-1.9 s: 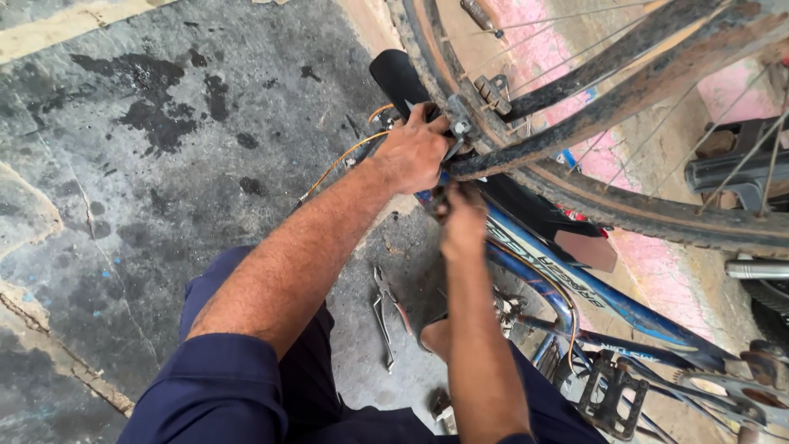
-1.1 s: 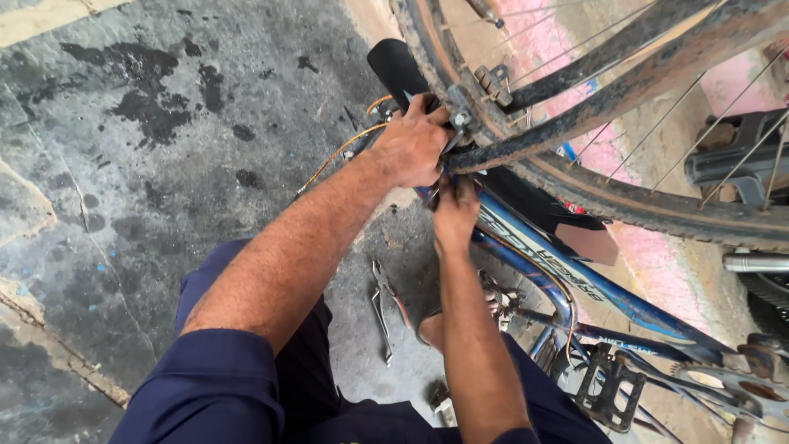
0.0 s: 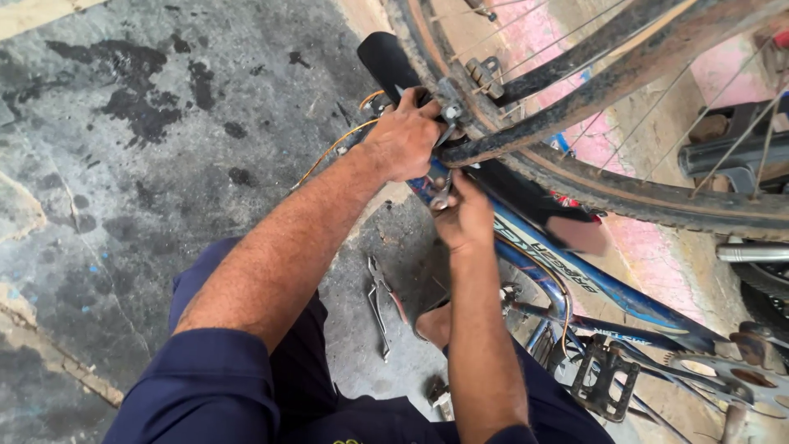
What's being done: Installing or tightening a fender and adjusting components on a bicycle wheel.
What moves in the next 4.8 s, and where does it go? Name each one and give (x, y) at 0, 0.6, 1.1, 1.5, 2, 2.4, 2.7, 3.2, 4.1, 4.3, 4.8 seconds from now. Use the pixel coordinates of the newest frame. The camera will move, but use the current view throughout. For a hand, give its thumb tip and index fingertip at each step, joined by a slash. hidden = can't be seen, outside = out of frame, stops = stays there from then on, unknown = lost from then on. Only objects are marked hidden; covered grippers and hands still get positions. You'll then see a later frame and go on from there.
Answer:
small silver spanner: (443, 195) (437, 198) (438, 198) (439, 200) (438, 203) (425, 187) (427, 186) (491, 208) (604, 248) (609, 253) (587, 275)
black plastic fender: (489, 175) (490, 181) (492, 180) (494, 184) (497, 188) (497, 185) (494, 186) (495, 174) (516, 192) (518, 194) (521, 202)
blue Breeza bicycle: (545, 255) (545, 255) (545, 255) (545, 255) (545, 255) (545, 255) (545, 255) (544, 245) (538, 264) (539, 268) (557, 295)
left hand: (420, 163)/(443, 136) (421, 164)/(442, 138) (422, 162)/(445, 138) (423, 164)/(441, 137) (424, 164)/(447, 138) (429, 169)/(449, 139) (430, 176)/(447, 140) (473, 183)/(451, 132) (508, 191)/(469, 139) (520, 188)/(464, 145) (526, 194)/(463, 156)
right hand: (454, 174)/(449, 166) (447, 175)/(442, 169) (450, 175)/(448, 167) (452, 173)/(451, 164) (453, 177)/(454, 165) (438, 169)/(435, 162) (445, 170)/(440, 161) (492, 245)/(496, 237) (596, 253)/(598, 258) (604, 255)/(604, 262) (557, 264)/(559, 263)

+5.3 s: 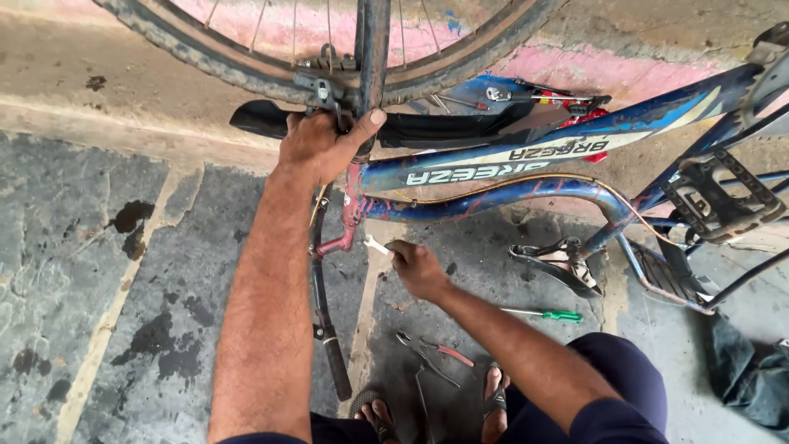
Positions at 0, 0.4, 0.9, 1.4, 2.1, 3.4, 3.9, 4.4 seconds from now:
small silver spanner: (381, 248) (385, 236) (399, 167) (391, 168) (389, 171) (402, 172) (408, 173) (386, 245)
black plastic fender: (403, 130) (407, 136) (408, 139) (403, 142) (405, 146) (405, 140) (412, 141) (412, 143)
left hand: (381, 122)/(353, 154) (384, 133)/(350, 151) (385, 139)/(343, 162) (383, 139)/(348, 159) (384, 142)/(346, 161) (385, 140)/(351, 155) (391, 136)/(356, 148) (389, 134)/(355, 144)
right hand: (396, 251)/(388, 243) (385, 248)/(384, 248) (395, 184)/(391, 172) (383, 184)/(384, 166) (377, 186)/(383, 166) (385, 196)/(388, 172) (378, 190)/(386, 166) (389, 258)/(382, 238)

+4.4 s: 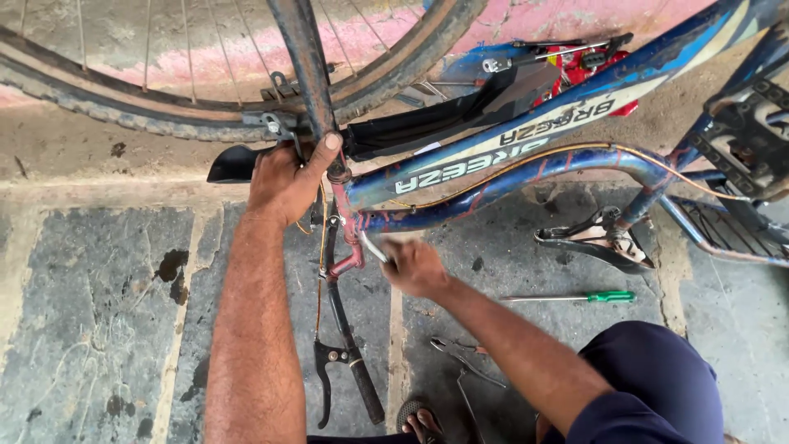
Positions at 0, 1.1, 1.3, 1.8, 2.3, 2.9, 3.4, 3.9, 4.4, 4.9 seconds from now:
small silver spanner: (375, 249) (393, 344) (393, 344) (393, 344) (393, 344) (393, 344) (391, 330) (372, 300) (336, 247) (249, 182)
black plastic fender: (372, 138) (370, 128) (372, 130) (370, 131) (369, 132) hidden hidden (334, 112) (344, 117) (343, 116)
left hand: (337, 137)/(318, 150) (328, 144)/(317, 156) (328, 148)/(317, 157) (326, 148)/(319, 163) (331, 149)/(321, 172) unknown
right hand: (392, 256)/(382, 237) (348, 157)/(350, 160) (356, 159)/(360, 166) (346, 161)/(344, 159) (354, 158)/(353, 158) (376, 150)/(383, 140) (405, 328)/(404, 318) (407, 313)/(404, 304) (386, 251)/(384, 248) (351, 164)/(354, 163)

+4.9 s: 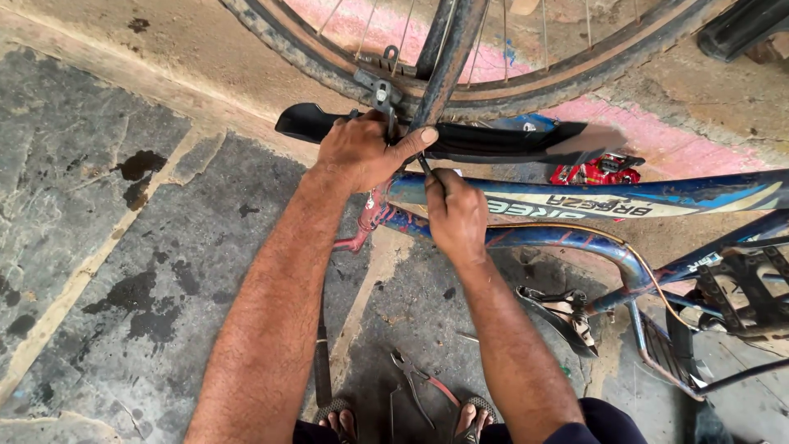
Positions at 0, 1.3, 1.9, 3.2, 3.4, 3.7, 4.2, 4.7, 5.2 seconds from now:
small silver spanner: (425, 168) (420, 186) (416, 171) (416, 166) (414, 165) (414, 160) (414, 180) (416, 169) (409, 178)
left hand: (433, 141)/(386, 151) (427, 142)/(380, 172) (431, 145)/(386, 154) (433, 145)/(384, 146) (432, 145)/(387, 147) stops
right hand: (432, 181)/(431, 180) (414, 216)/(428, 205) (413, 186)/(418, 186) (430, 174)/(433, 180) (424, 178)/(431, 184) (427, 171)/(428, 174) (410, 201)/(423, 189) (423, 183)/(426, 184) (402, 194)/(418, 183)

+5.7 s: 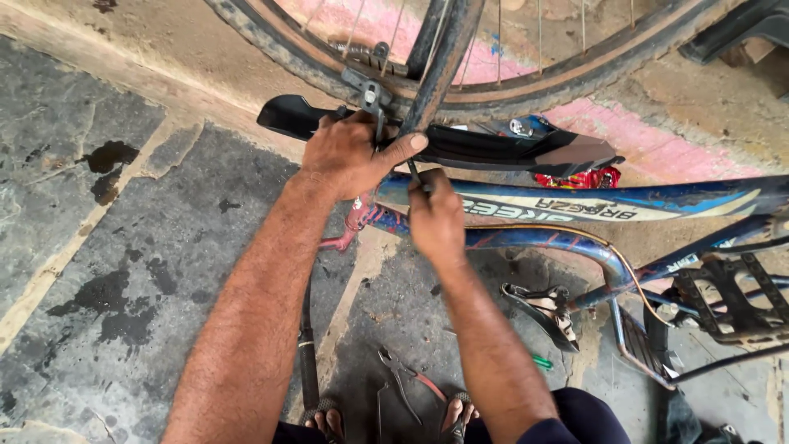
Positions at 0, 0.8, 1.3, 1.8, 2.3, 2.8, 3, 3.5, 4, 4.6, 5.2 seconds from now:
small silver spanner: (415, 175) (414, 179) (415, 176) (409, 172) (408, 189) (403, 182) (405, 182) (414, 168) (388, 211) (372, 311) (372, 311)
black plastic fender: (440, 144) (441, 144) (440, 141) (440, 141) (438, 141) (440, 146) (441, 142) (440, 142) (438, 145) (452, 152) (452, 155)
right hand: (417, 181)/(422, 176) (415, 193)/(417, 188) (422, 182)/(422, 181) (410, 183)/(412, 186) (412, 201)/(420, 187) (402, 191)/(409, 184) (401, 199)/(413, 187) (419, 173)/(420, 170) (388, 237)/(407, 226) (412, 173)/(410, 165) (412, 166)/(409, 165)

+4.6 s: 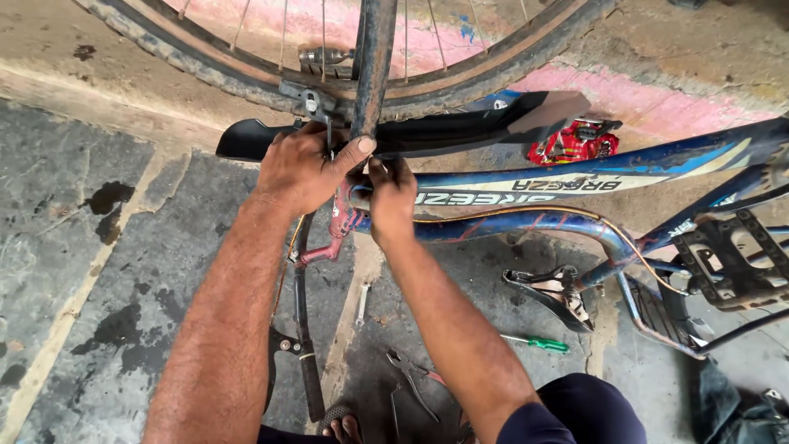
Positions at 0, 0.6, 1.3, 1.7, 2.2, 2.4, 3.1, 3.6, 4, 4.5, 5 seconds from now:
left hand: (369, 147)/(339, 155) (374, 151)/(340, 158) (372, 150)/(340, 169) (372, 152)/(336, 159) (374, 154)/(333, 169) (376, 153)/(325, 172) (372, 150)/(333, 167) (374, 150)/(331, 166) (373, 151)/(328, 175) (372, 147)/(329, 175) (374, 146)/(330, 163)

